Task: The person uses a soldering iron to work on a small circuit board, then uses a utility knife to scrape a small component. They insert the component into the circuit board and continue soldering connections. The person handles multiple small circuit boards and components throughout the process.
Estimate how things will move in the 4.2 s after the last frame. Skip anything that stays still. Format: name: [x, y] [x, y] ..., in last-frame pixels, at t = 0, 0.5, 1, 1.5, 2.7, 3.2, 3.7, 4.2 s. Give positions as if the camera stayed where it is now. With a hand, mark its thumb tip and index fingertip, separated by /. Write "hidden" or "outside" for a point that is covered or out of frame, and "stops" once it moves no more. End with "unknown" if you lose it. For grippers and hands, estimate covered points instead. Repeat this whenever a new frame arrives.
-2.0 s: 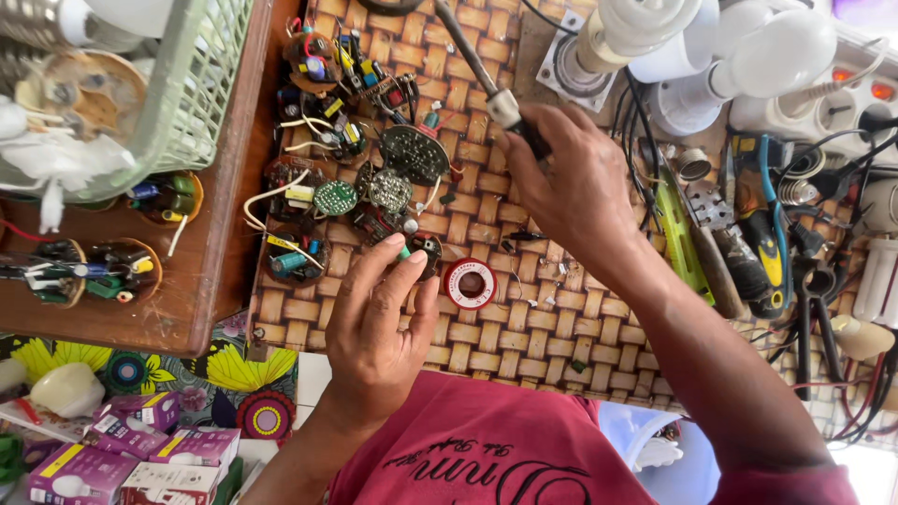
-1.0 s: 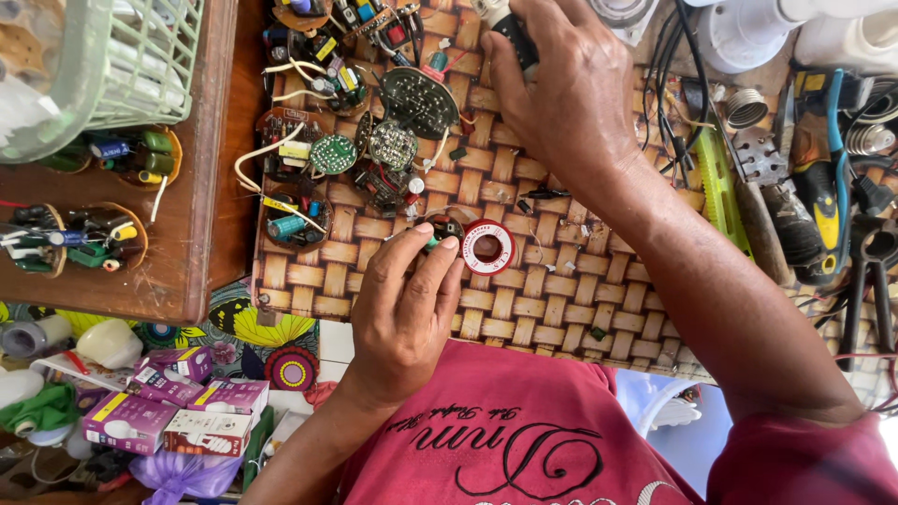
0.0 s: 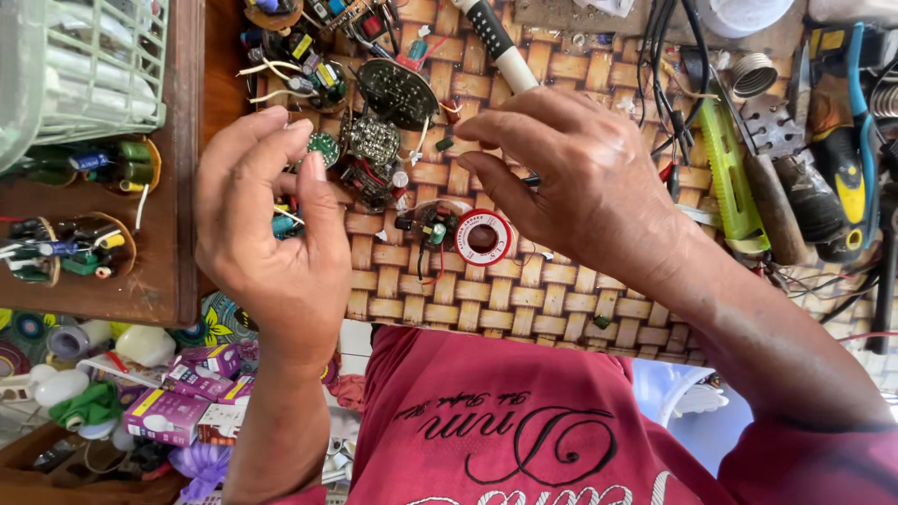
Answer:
small round circuit board with orange transformer and red wire: [372, 142] [372, 142] [372, 142] [372, 142] [360, 119] [363, 153] [396, 164] [431, 188]
red and white solder spool: [483, 237] [483, 237] [483, 237] [504, 218] [503, 227] stops
left hand: [300, 149]/[306, 129] [367, 163]/[368, 148] [387, 157]/[382, 122] [385, 154]/[378, 120] [364, 129]/[358, 88] [334, 163]/[355, 102] [364, 179]/[388, 135] [420, 213]/[406, 154]
right hand: [465, 155]/[462, 133] [474, 136]/[474, 121] [477, 277]/[470, 202] [486, 251]/[487, 184] [600, 60]/[595, 51] [594, 65]/[592, 50] [475, 201]/[481, 156] [468, 207]/[462, 193]

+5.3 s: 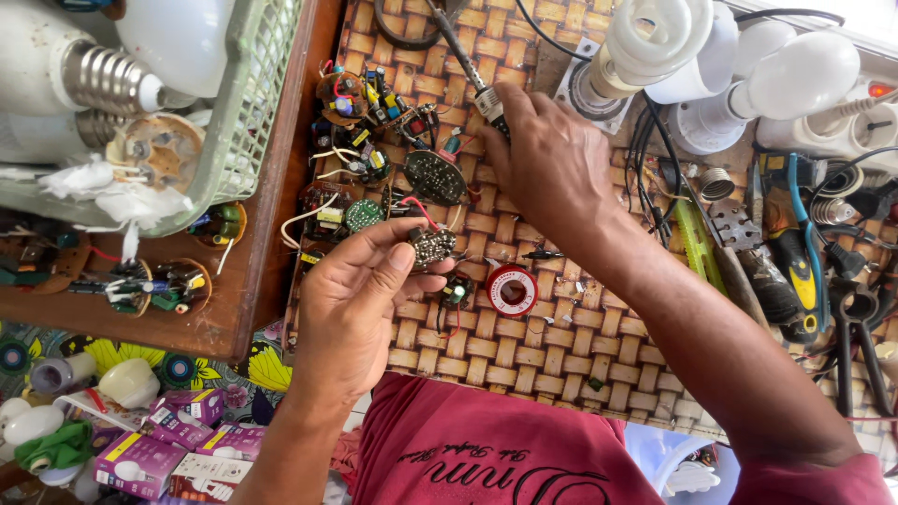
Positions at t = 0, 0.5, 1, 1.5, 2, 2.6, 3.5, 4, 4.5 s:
soldering iron: [488, 104] [573, 222] [584, 310] [583, 306] [577, 306] [577, 308] [576, 314] [571, 311] [579, 310]
small round circuit board with orange transformer and red wire: [429, 247] [430, 249] [443, 252] [450, 254] [448, 257] [460, 253] [460, 266] stops
left hand: [407, 253]/[419, 226] [404, 257]/[415, 234] [418, 269]/[425, 235] [428, 270]/[434, 237] [424, 270]/[437, 236] [437, 264]/[446, 230] [441, 278]/[444, 248] [435, 280]/[433, 248] [442, 282]/[436, 252]
right hand: [482, 129]/[502, 92] [579, 240]/[582, 199] [572, 326]/[592, 284] [568, 320]/[589, 282] [564, 320]/[583, 283] [564, 324]/[583, 285] [567, 332]/[585, 296] [563, 331]/[582, 290] [567, 331]/[589, 290]

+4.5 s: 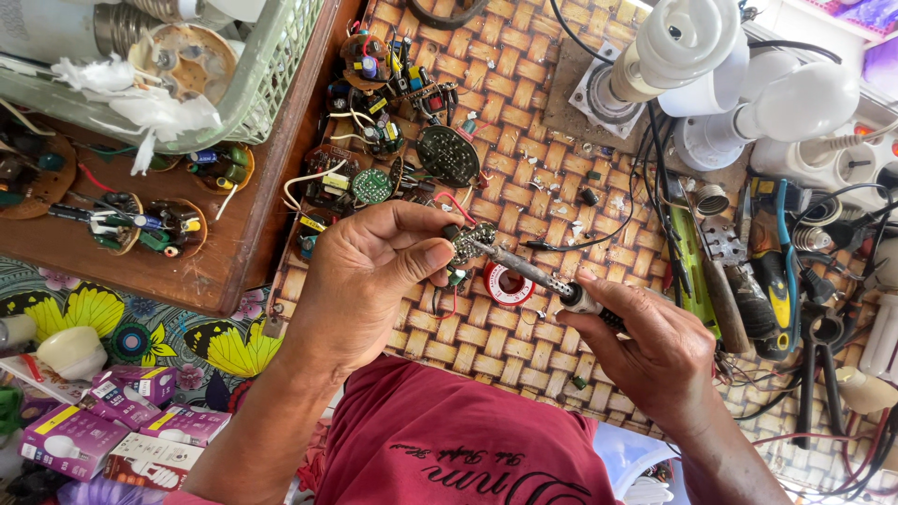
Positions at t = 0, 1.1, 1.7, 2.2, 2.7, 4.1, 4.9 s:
soldering iron: [579, 297] [579, 297] [588, 297] [593, 304] [594, 313] stops
small round circuit board with orange transformer and red wire: [470, 243] [474, 242] [487, 235] [481, 247] [462, 237] [463, 284] [462, 287]
left hand: [450, 253]/[446, 223] [454, 256]/[440, 231] [458, 249]/[459, 227] [455, 249]/[465, 229] [443, 232]/[448, 217] [454, 262]/[468, 256] [454, 267]/[459, 265]
right hand: [563, 321]/[590, 280] [562, 320]/[588, 280] [570, 316]/[599, 278] [569, 324]/[599, 282] [574, 332]/[601, 291] [579, 336]/[602, 299] [579, 339]/[595, 297]

